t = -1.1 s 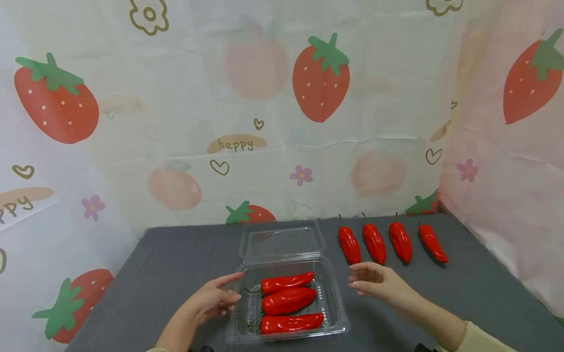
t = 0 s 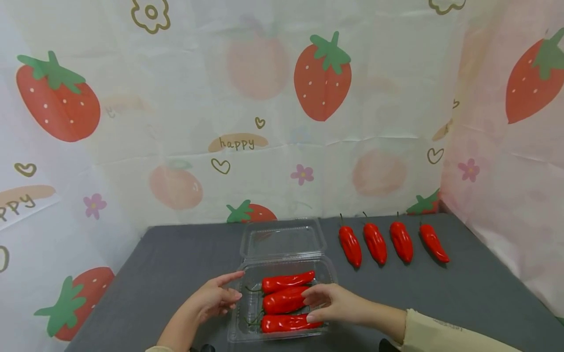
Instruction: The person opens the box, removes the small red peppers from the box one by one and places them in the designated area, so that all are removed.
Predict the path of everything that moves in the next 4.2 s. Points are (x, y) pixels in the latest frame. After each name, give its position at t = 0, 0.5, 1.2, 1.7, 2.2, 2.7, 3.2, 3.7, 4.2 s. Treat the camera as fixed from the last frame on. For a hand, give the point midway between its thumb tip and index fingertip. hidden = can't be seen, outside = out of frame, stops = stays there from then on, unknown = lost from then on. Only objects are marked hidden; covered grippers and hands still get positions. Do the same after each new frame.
red pepper: (290, 323) (290, 323) (286, 322) (286, 319) (290, 301) (302, 274) (322, 262) (342, 259) (362, 266)
right hand: (299, 296) (289, 311) (286, 313) (287, 308) (290, 290) (302, 268) (318, 252) (337, 249) (352, 255)

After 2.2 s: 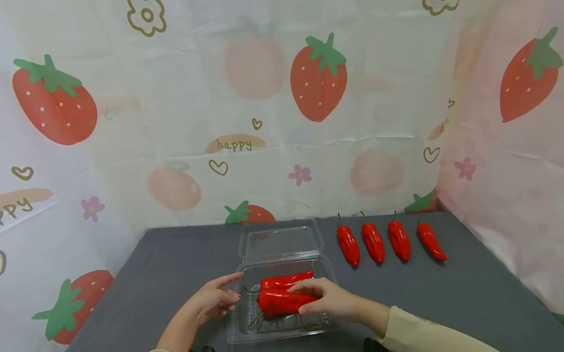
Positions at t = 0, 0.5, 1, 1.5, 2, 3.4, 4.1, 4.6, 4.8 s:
red pepper: (288, 301) (300, 274) (320, 262) (339, 258) (360, 266) (368, 302) stops
right hand: (289, 290) (300, 268) (316, 252) (335, 248) (350, 255) (357, 285) (356, 289) (360, 289) (363, 286)

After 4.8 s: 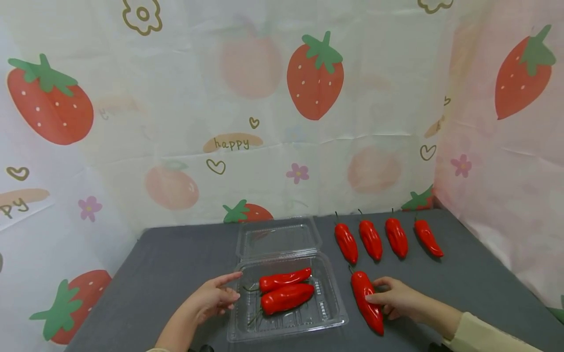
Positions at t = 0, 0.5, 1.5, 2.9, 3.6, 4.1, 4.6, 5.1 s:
red pepper: (286, 298) (286, 298) (286, 298) (285, 294) (283, 301) (282, 303) (284, 292) (307, 268)
right hand: (360, 283) (362, 268) (317, 256) (289, 283) (284, 291) (282, 291) (286, 281) (304, 262)

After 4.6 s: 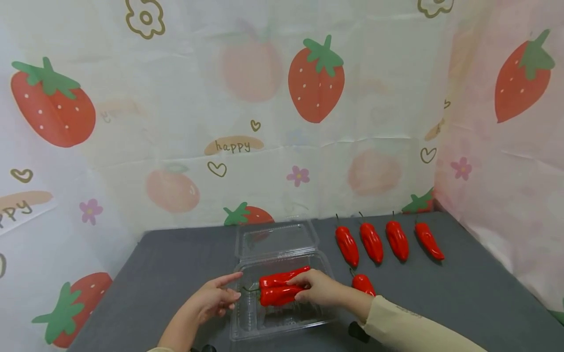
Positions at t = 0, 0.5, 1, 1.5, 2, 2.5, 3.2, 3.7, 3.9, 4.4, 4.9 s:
red pepper: (285, 294) (308, 270) (317, 272) (324, 271) (339, 275) (354, 275) (377, 276) (387, 277) (391, 279) (397, 285) (400, 293)
right hand: (287, 284) (305, 265) (313, 268) (319, 268) (330, 268) (345, 261) (365, 263) (377, 265) (380, 266) (385, 274) (386, 282)

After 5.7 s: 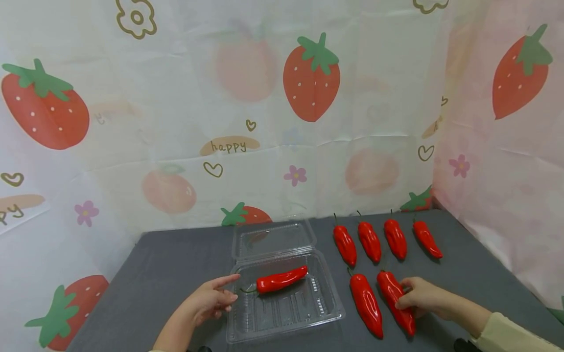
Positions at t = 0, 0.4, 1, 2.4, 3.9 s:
red pepper: (396, 301) (393, 299) (392, 299) (381, 296) (381, 296)
right hand: (384, 291) (383, 293) (388, 288) (331, 258) (282, 269)

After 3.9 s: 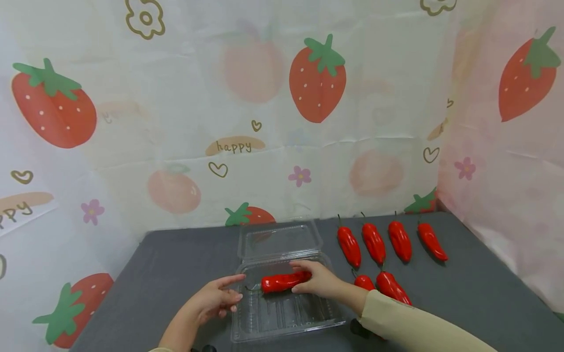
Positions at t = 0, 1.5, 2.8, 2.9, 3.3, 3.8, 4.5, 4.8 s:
red pepper: (285, 282) (284, 291) (307, 273) (310, 271) (324, 266) (343, 261) (362, 260) (377, 258)
right hand: (287, 270) (285, 284) (303, 271) (305, 269) (315, 262) (331, 254) (354, 243) (363, 242)

